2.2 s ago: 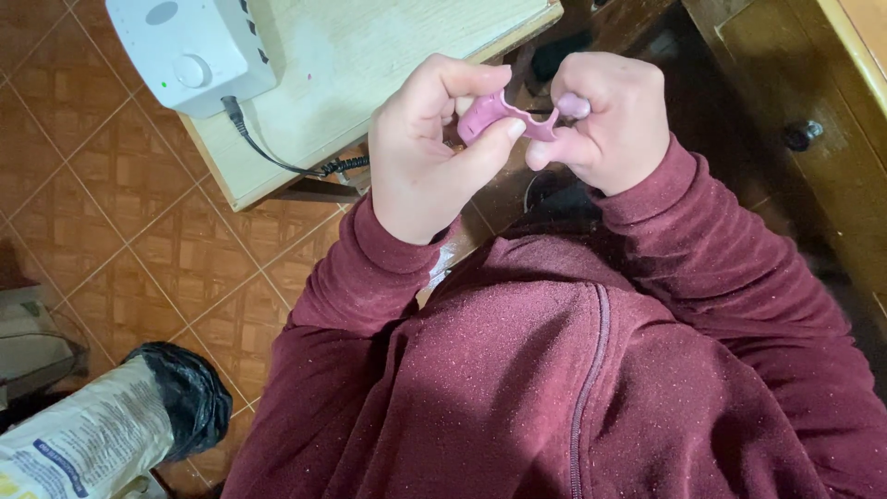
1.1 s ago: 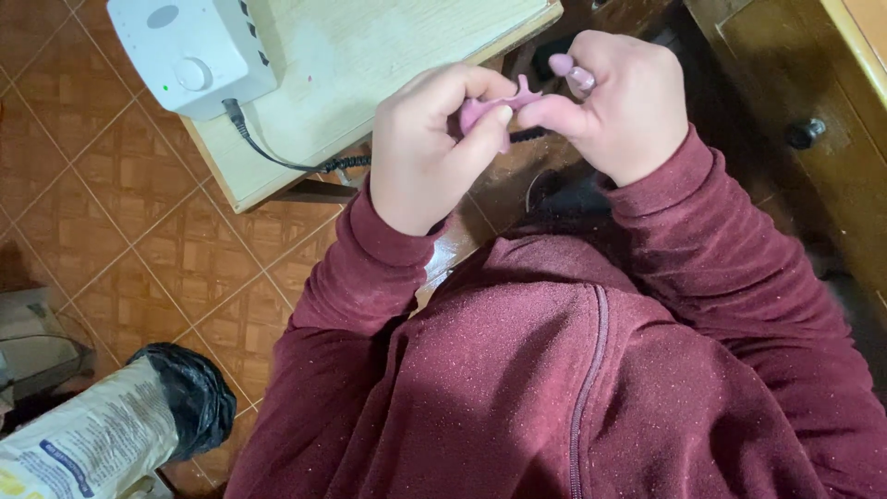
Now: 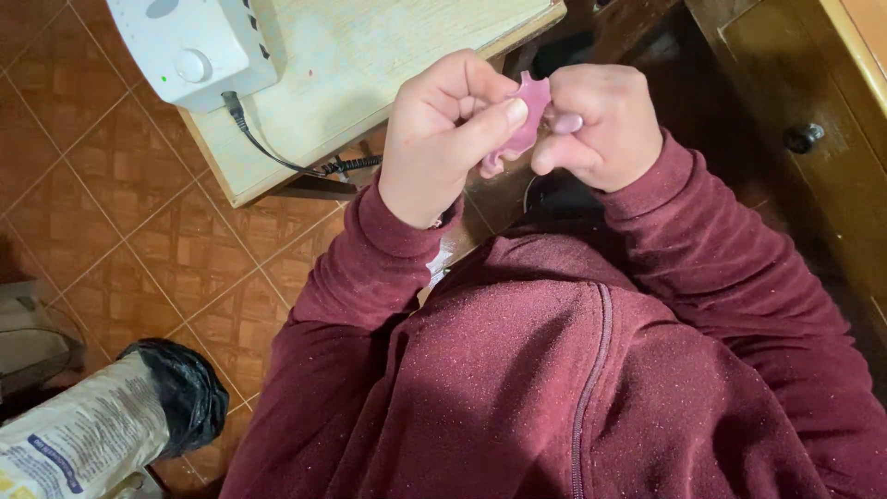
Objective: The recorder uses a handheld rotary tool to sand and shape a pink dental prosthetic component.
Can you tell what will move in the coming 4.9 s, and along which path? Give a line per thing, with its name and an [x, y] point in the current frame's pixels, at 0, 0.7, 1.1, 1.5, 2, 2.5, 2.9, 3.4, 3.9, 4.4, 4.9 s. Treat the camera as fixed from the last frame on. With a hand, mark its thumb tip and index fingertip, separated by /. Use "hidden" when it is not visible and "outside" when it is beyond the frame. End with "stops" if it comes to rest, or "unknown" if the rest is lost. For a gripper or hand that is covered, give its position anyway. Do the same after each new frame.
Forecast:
pink dental plate piece: [524, 122] [530, 129] [530, 129] [529, 126] [529, 147] [530, 110] [529, 102] [535, 114] [511, 96] [513, 97] [528, 93]
handheld rotary tool with pink bit: [565, 126] [568, 120] [570, 113] [562, 128] [574, 113] [566, 116] [565, 124] [574, 110] [606, 103] [620, 103] [638, 122]
left hand: [523, 106]/[507, 111] [536, 112]/[520, 122] [534, 111]/[514, 122] [533, 107]/[513, 119] [531, 134]/[512, 138] [529, 96]/[518, 100] [527, 95]/[521, 99] [534, 103]/[536, 125] [515, 104]/[514, 88] [520, 93]/[518, 61] [536, 94]/[505, 101]
right hand: [543, 167]/[568, 130] [515, 142]/[558, 142] [507, 139]/[567, 135] [516, 143]/[524, 147] [511, 178]/[565, 124] [507, 151]/[545, 140] [518, 133]/[555, 140] [519, 155]/[555, 133] [532, 122]/[542, 72] [538, 95]/[546, 88] [552, 106]/[566, 102]

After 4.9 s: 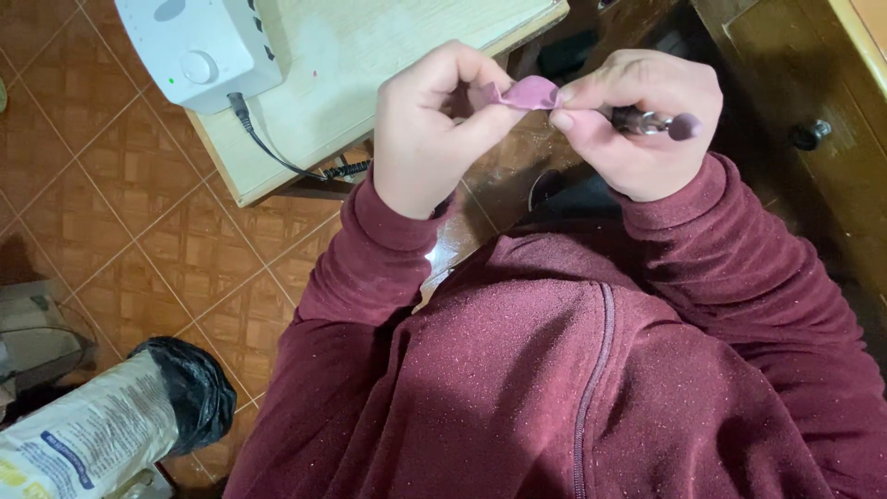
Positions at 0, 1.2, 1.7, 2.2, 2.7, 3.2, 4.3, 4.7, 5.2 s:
pink dental plate piece: [527, 94] [511, 132] [504, 144] [506, 137] [507, 135] [505, 132] [508, 121] [488, 122] [491, 121]
handheld rotary tool with pink bit: [638, 122] [554, 141] [548, 141] [549, 133] [551, 132] [549, 135] [597, 140] [575, 134] [560, 128]
left hand: [534, 95]/[503, 102] [517, 126]/[522, 134] [522, 115]/[531, 106] [526, 92]/[534, 92] [519, 85]/[534, 89] [509, 86]/[531, 87] [539, 149]/[534, 85] [520, 128]/[529, 82] [502, 132]/[517, 96]
right hand: [551, 107]/[565, 102] [499, 173]/[574, 148] [493, 160]/[552, 151] [496, 156]/[546, 137] [497, 158]/[547, 139] [497, 159]/[556, 143] [523, 138]/[525, 138] [520, 166]/[543, 137] [522, 163]/[549, 136]

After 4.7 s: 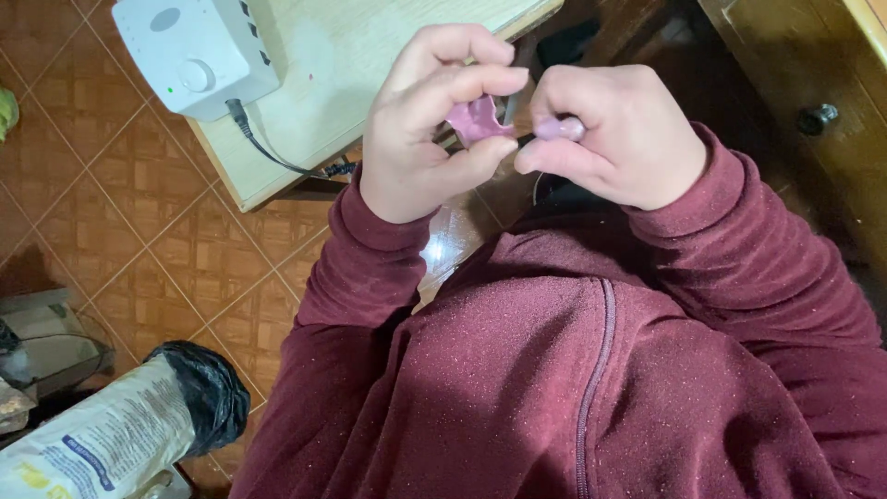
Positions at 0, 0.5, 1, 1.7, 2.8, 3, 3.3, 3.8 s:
pink dental plate piece: [478, 119] [478, 118] [480, 130] [481, 130] [381, 57] [365, 65] outside outside
handheld rotary tool with pink bit: [570, 129] [555, 123] [554, 133] [549, 137] [562, 63] [513, 76] [558, 95] [626, 103]
left hand: [513, 125]/[519, 78] [494, 128]/[508, 92] [503, 127]/[491, 100] [504, 122]/[488, 94] [381, 64]/[381, 51] [368, 81]/[357, 63] outside unknown
right hand: [515, 163]/[539, 132] [517, 160]/[545, 132] [514, 172]/[571, 132] [511, 179]/[561, 132] [561, 86]/[540, 12] [507, 93]/[487, 35] [509, 84]/[482, 66] [637, 41]/[605, 38]

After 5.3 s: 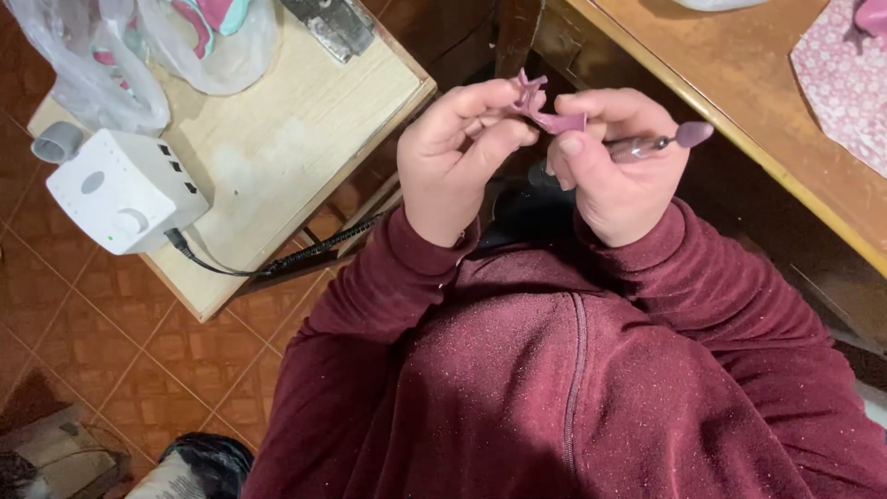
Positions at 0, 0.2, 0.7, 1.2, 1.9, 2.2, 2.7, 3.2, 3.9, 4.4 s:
pink U-shaped denture frame: [541, 111] [537, 119] [560, 137] [563, 139] [567, 131] [562, 121] [559, 121] stops
handheld rotary tool with pink bit: [624, 150] [616, 160] [569, 148] [573, 150] [584, 140] [592, 141] [593, 140] [593, 141] [606, 121] [606, 129]
left hand: [530, 127]/[519, 93] [521, 110]/[516, 102] [549, 123]/[549, 123] [549, 120]/[552, 121] [553, 114]/[555, 117] [544, 109]/[540, 110] [546, 108]/[539, 110] [540, 114]/[538, 109] [568, 144]/[552, 125] [562, 142]/[539, 134]
right hand: [567, 134]/[566, 105] [546, 149]/[556, 123] [559, 191]/[578, 159] [545, 177]/[581, 165] [541, 154]/[585, 152] [535, 135]/[584, 155] [546, 134]/[596, 155] [547, 133]/[590, 156] [580, 124]/[588, 145] [564, 147]/[585, 143]

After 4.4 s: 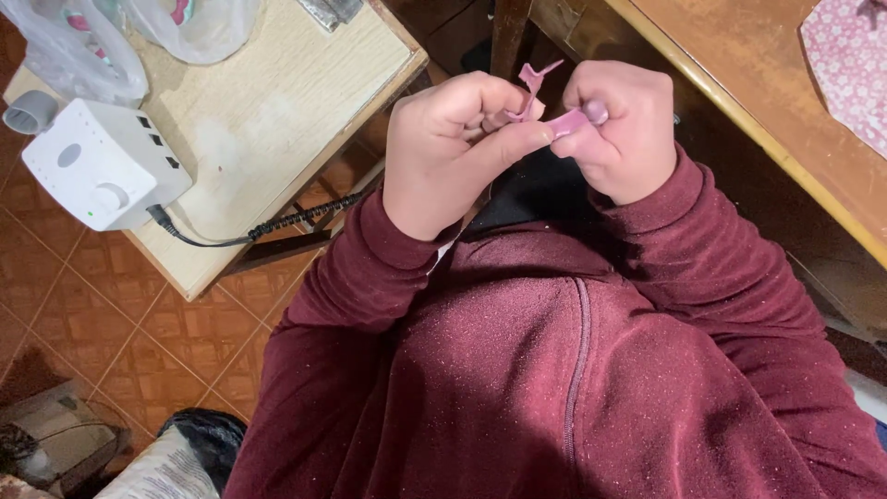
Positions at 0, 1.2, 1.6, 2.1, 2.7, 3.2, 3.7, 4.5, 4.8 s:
pink U-shaped denture frame: [543, 114] [531, 117] [531, 115] [533, 113] [529, 99] [528, 99] [540, 98] [539, 84] [538, 86]
handheld rotary tool with pink bit: [597, 115] [587, 119] [590, 113] [583, 123] [577, 122] [579, 113] [577, 119] [605, 113] [614, 111]
left hand: [551, 131]/[527, 124] [539, 130]/[506, 160] [537, 124]/[506, 162] [539, 117]/[515, 160] [537, 105]/[507, 152] [520, 93]/[520, 146] [531, 88]/[524, 141] [525, 85]/[538, 129] [526, 90]/[531, 104]
right hand: [554, 136]/[577, 130] [549, 144]/[549, 133] [538, 133]/[549, 130] [539, 142]/[557, 135] [524, 119]/[565, 139] [536, 104]/[559, 131] [532, 106]/[565, 136] [537, 100]/[555, 98] [544, 97]/[556, 99]

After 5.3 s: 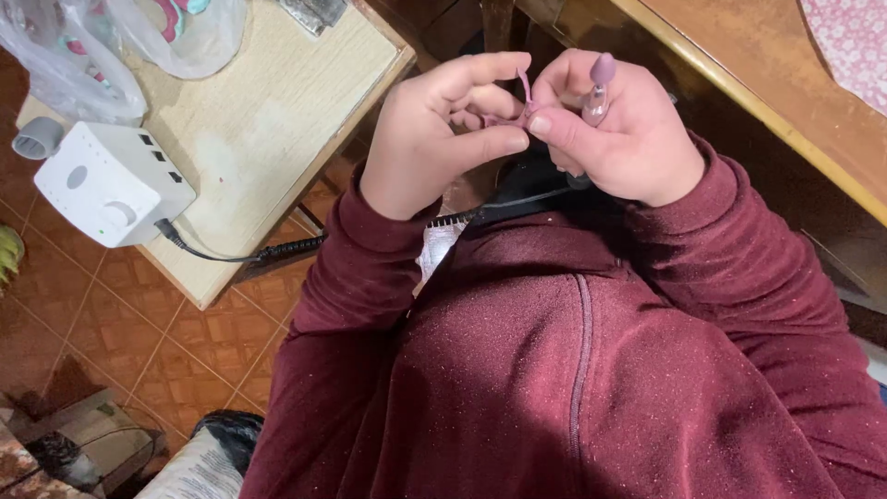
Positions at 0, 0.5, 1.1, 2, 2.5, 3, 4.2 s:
pink U-shaped denture frame: [527, 108] [538, 84] [543, 90] [546, 95] [543, 93] [543, 87] [543, 110]
handheld rotary tool with pink bit: [592, 114] [565, 114] [566, 123] [571, 123] [567, 115] [561, 114] [572, 119]
left hand: [527, 140]/[524, 62] [531, 110]/[530, 35] [539, 117]/[532, 41] [540, 126]/[543, 49] [539, 126]/[539, 50] [539, 116]/[536, 37] [536, 138]/[542, 76]
right hand: [527, 116]/[538, 117] [515, 110]/[546, 129] [522, 120]/[551, 144] [520, 125]/[549, 146] [516, 131]/[556, 136] [529, 126]/[550, 151] [515, 152]/[551, 147]

